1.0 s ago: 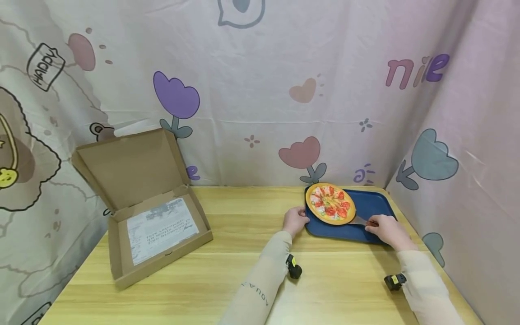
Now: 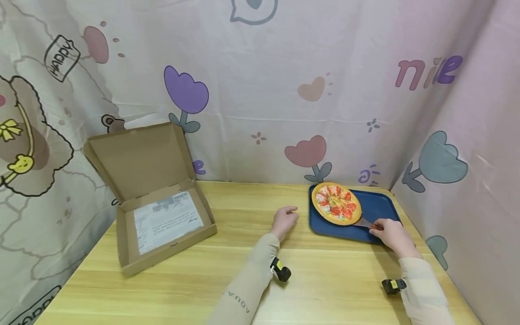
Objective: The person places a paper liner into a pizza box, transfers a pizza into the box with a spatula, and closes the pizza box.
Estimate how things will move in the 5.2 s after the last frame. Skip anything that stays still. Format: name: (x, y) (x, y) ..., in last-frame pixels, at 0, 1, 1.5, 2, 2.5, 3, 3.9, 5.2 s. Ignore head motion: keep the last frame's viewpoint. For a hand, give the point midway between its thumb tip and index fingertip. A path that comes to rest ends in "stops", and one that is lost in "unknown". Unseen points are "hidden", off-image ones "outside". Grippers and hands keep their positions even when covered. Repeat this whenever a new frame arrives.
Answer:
toy pizza: (336, 203) (337, 203) (337, 203) (337, 203) (338, 204) (338, 205) (336, 204) (325, 197)
metal spatula with wooden handle: (367, 224) (367, 225) (367, 225) (368, 225) (367, 225) (369, 227) (371, 224) (362, 212)
left hand: (293, 214) (241, 210) (194, 197) (149, 205) (107, 215) (101, 220) (104, 229) (107, 236)
right hand: (370, 234) (370, 233) (370, 234) (370, 234) (370, 235) (373, 236) (374, 235) (364, 222)

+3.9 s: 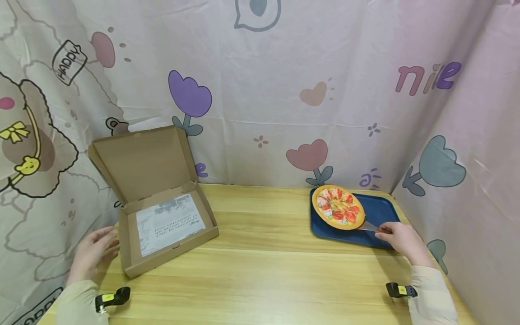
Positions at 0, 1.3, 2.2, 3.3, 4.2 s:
toy pizza: (338, 207) (327, 200) (298, 195) (258, 194) (228, 192)
metal spatula with wooden handle: (372, 227) (363, 215) (333, 205) (293, 198) (265, 193)
right hand: (376, 238) (366, 225) (335, 212) (294, 204) (265, 198)

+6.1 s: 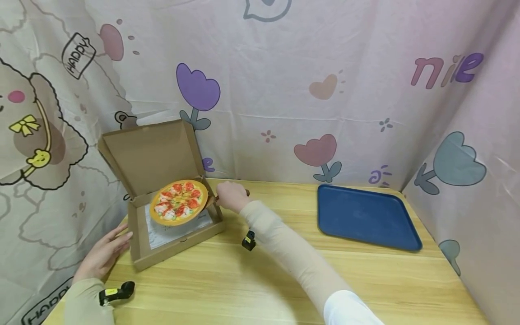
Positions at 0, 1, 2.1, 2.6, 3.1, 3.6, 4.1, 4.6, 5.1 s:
toy pizza: (179, 202) (175, 212) (174, 212) (174, 212) (173, 212) (173, 212) stops
metal spatula with wooden handle: (213, 200) (205, 209) (201, 207) (200, 206) (199, 205) (202, 208) (209, 208) (215, 208) (221, 208)
right hand: (213, 203) (206, 208) (201, 202) (198, 200) (195, 196) (201, 198) (212, 198) (218, 200) (225, 196)

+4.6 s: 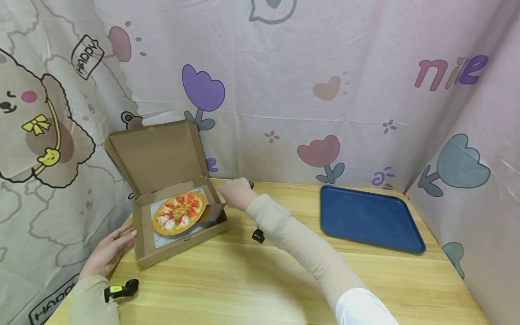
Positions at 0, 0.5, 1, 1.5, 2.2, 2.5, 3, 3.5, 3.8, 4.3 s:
metal spatula with wooden handle: (219, 208) (225, 207) (229, 204) (233, 201) (240, 189) (242, 194) (243, 201) (249, 204) (257, 205) (270, 204)
right hand: (222, 199) (229, 196) (234, 193) (238, 190) (247, 181) (248, 189) (252, 202) (258, 207) (265, 209) (279, 210)

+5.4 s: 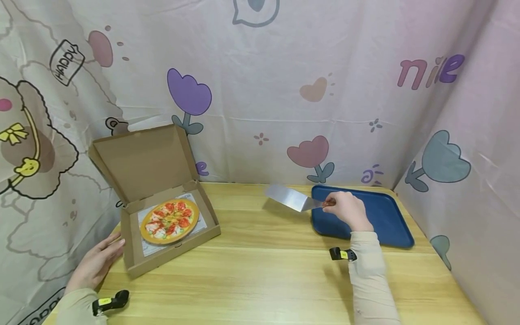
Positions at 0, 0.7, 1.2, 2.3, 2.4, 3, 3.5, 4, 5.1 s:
metal spatula with wooden handle: (310, 203) (340, 205) (356, 209) (358, 215) stops
right hand: (321, 209) (351, 213) (368, 219) (370, 225) (370, 225) (369, 224) (368, 211) (357, 191) (318, 193)

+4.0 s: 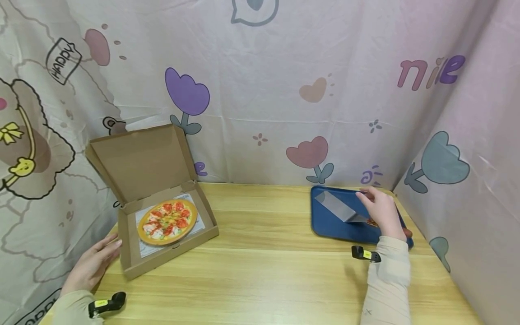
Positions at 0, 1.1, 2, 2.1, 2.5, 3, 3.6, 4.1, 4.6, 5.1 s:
cardboard pizza box: (158, 198) (158, 198) (158, 198) (158, 198) (158, 198) (158, 198) (157, 197) (158, 197) (164, 197) (177, 197)
left hand: (107, 239) (107, 239) (107, 239) (107, 239) (107, 239) (107, 240) (107, 240) (107, 240) (115, 240) (127, 236)
right hand: (356, 192) (316, 194) (269, 204) (263, 205) (239, 206) (215, 212) (206, 217) (206, 219) (210, 220) (220, 224)

